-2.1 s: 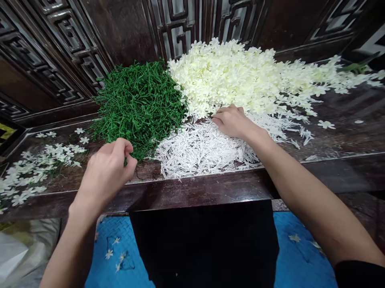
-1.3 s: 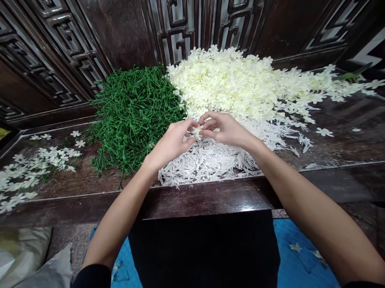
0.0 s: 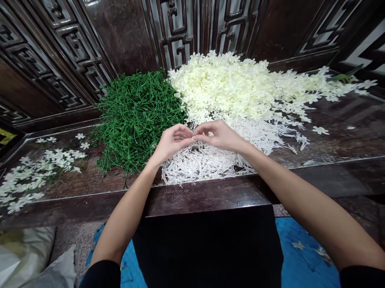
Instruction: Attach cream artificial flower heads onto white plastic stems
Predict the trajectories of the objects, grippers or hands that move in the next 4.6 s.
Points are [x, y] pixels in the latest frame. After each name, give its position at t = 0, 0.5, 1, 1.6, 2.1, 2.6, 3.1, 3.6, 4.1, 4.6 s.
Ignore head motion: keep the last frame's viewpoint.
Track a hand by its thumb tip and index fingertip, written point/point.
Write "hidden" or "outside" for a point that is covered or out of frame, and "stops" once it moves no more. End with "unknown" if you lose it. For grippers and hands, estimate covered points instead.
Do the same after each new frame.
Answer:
cream flower head: [210, 134] [207, 141] [194, 132] [192, 129] [192, 130] [192, 127] [195, 132] [192, 135] [199, 124] [204, 118]
left hand: [196, 142]/[191, 135] [192, 136]/[192, 130] [194, 133]/[193, 129] [195, 132]/[191, 126] [194, 129]/[191, 128] [193, 132]/[189, 127] [194, 134]/[190, 123] [172, 149]/[180, 145] [184, 137]/[187, 132] [185, 123]/[180, 125]
right hand: [192, 139]/[192, 140] [197, 148]/[194, 148] [200, 133]/[196, 132] [200, 124]/[200, 124] [196, 131]/[196, 130] [194, 135]/[192, 126] [191, 137]/[193, 136] [189, 144]/[190, 142] [193, 130]/[198, 129] [197, 122]/[201, 123]

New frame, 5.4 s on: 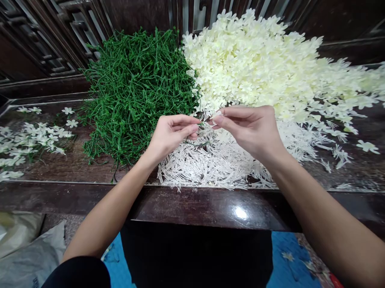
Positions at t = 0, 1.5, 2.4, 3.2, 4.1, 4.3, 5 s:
cream flower head: [216, 116] [206, 125] [205, 126] [205, 129] [190, 112] [192, 115] [197, 119]
green plastic stem: [202, 125] [203, 128] [203, 130] [203, 132] [187, 123] [187, 128] [192, 130]
cream flower head: hidden hidden hidden hidden hidden [218, 123] [206, 128]
left hand: [200, 129]/[201, 125] [199, 131]/[203, 135] [200, 132]/[205, 135] [198, 132]/[204, 135] [189, 117]/[191, 116] [185, 124]/[187, 123] [212, 134]/[204, 126]
right hand: [209, 122]/[210, 121] [206, 130]/[202, 133] [206, 131]/[204, 132] [205, 132]/[205, 135] [216, 130]/[217, 124] [224, 124]/[219, 121] [206, 132]/[210, 121]

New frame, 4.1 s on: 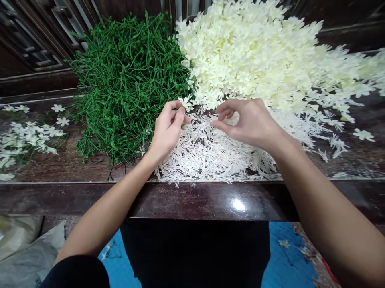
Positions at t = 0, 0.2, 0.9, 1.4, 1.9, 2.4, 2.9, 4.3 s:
cream flower head: [186, 104] [188, 108] [194, 111] [178, 104] [176, 105] [168, 101] [184, 107] [189, 109]
green plastic stem: [183, 117] [183, 122] [189, 123] [179, 126] [177, 126] [173, 122] [181, 130] hidden
cream flower head: hidden [215, 115] [203, 120] [198, 117] [193, 114] [187, 109] [200, 117] [200, 120]
left hand: [185, 109]/[187, 109] [181, 117]/[184, 116] [209, 126]/[201, 119] [195, 112]/[191, 112] [193, 110]/[188, 112] [188, 107]/[184, 107] [198, 117]/[196, 117] [206, 121]/[200, 117]
right hand: [214, 123]/[214, 117] [221, 117]/[216, 114] [203, 124]/[207, 113] [198, 136]/[191, 137] [208, 123]/[199, 124] [213, 120]/[205, 119] [211, 122]/[200, 125] [208, 119]/[200, 117]

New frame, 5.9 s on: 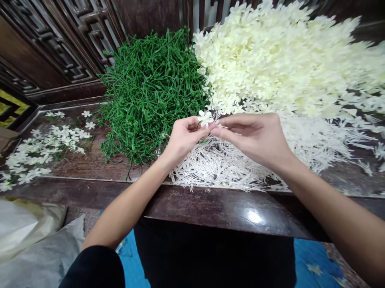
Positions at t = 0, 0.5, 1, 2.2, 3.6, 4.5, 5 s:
cream flower head: [205, 118] [192, 112] [200, 117] [198, 120] [206, 111] hidden hidden
green plastic stem: hidden [202, 129] hidden hidden [202, 127] [213, 117] [212, 119]
cream flower head: [219, 126] [224, 121] [221, 121] [219, 123] [228, 117] [231, 114] [233, 113]
left hand: [226, 126]/[212, 129] [204, 122]/[199, 117] [221, 124]/[215, 126] [225, 125]/[216, 125] [222, 132]/[201, 132] [214, 126]/[218, 119] [212, 116]/[210, 115]
right hand: [213, 134]/[211, 128] [219, 125]/[220, 125] [218, 127]/[220, 126] [222, 126]/[218, 131] [221, 122]/[227, 124] [222, 119]/[229, 121] [223, 118]/[231, 121]

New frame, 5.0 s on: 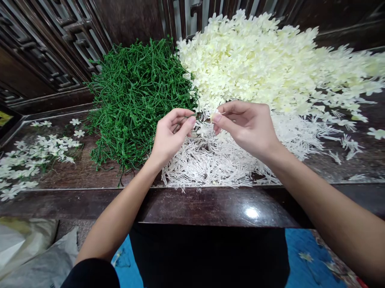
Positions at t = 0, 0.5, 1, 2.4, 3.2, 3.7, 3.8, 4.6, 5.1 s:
green plastic stem: [197, 122] [201, 128] [203, 127] [203, 129] [203, 128] [203, 129] [202, 129] [200, 121] [203, 124]
cream flower head: [215, 116] [212, 118] [209, 122] [206, 126] [206, 125] [205, 126] [205, 125] [206, 119] [210, 121]
left hand: [197, 119]/[195, 118] [203, 120]/[198, 124] [207, 124]/[202, 127] [208, 128]/[202, 134] [206, 126]/[202, 131] [202, 129]/[201, 134] [201, 130]/[201, 134] [198, 122]/[200, 123] [199, 126]/[203, 125]
right hand: [207, 120]/[214, 123] [206, 123]/[211, 124] [204, 129]/[208, 127] [205, 132]/[204, 134] [205, 129]/[206, 131] [204, 132]/[205, 133] [203, 131]/[205, 133] [211, 115]/[212, 116] [203, 127]/[206, 121]

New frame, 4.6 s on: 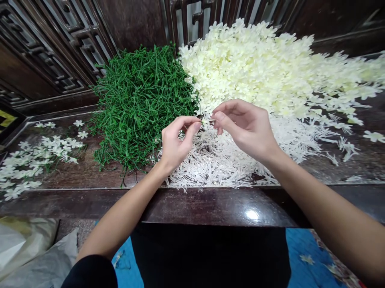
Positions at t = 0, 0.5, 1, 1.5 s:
green plastic stem: [202, 123] [205, 126] [202, 123] [183, 112]
cream flower head: [208, 122] [212, 123] [209, 119] [185, 98]
left hand: [200, 124]/[202, 125] [201, 128]/[205, 127] [197, 125]/[201, 124] [181, 107]/[181, 106]
right hand: [213, 117]/[214, 118] [205, 129]/[208, 123] [217, 116]/[218, 111] [222, 114]/[219, 111]

